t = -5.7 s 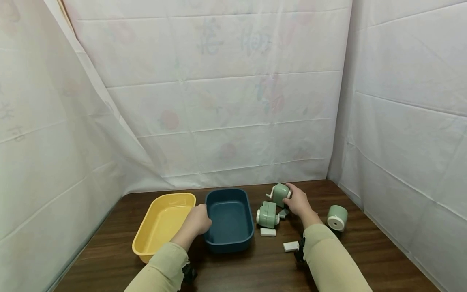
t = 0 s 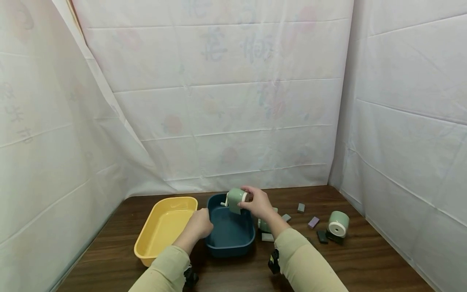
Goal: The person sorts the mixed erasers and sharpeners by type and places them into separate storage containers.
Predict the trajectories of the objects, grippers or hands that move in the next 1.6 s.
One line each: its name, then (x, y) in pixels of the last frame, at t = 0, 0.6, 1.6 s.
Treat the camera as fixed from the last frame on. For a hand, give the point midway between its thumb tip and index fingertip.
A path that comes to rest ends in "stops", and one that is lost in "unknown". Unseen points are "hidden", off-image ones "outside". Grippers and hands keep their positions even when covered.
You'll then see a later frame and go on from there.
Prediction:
green hand-crank pencil sharpener: (236, 200) (234, 226) (234, 226)
right hand: (234, 196) (234, 192) (242, 182)

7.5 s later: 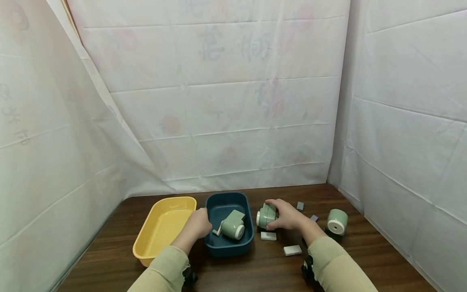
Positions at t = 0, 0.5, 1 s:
green hand-crank pencil sharpener: (266, 217) (268, 210) (269, 201)
right hand: (260, 215) (261, 208) (261, 200)

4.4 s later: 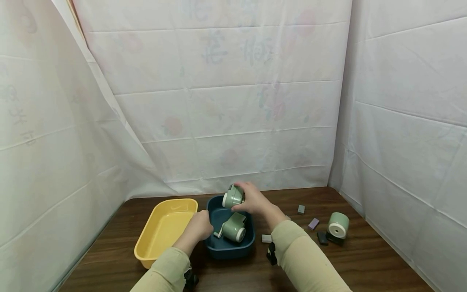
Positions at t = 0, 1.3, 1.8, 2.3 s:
green hand-crank pencil sharpener: (233, 197) (221, 211) stops

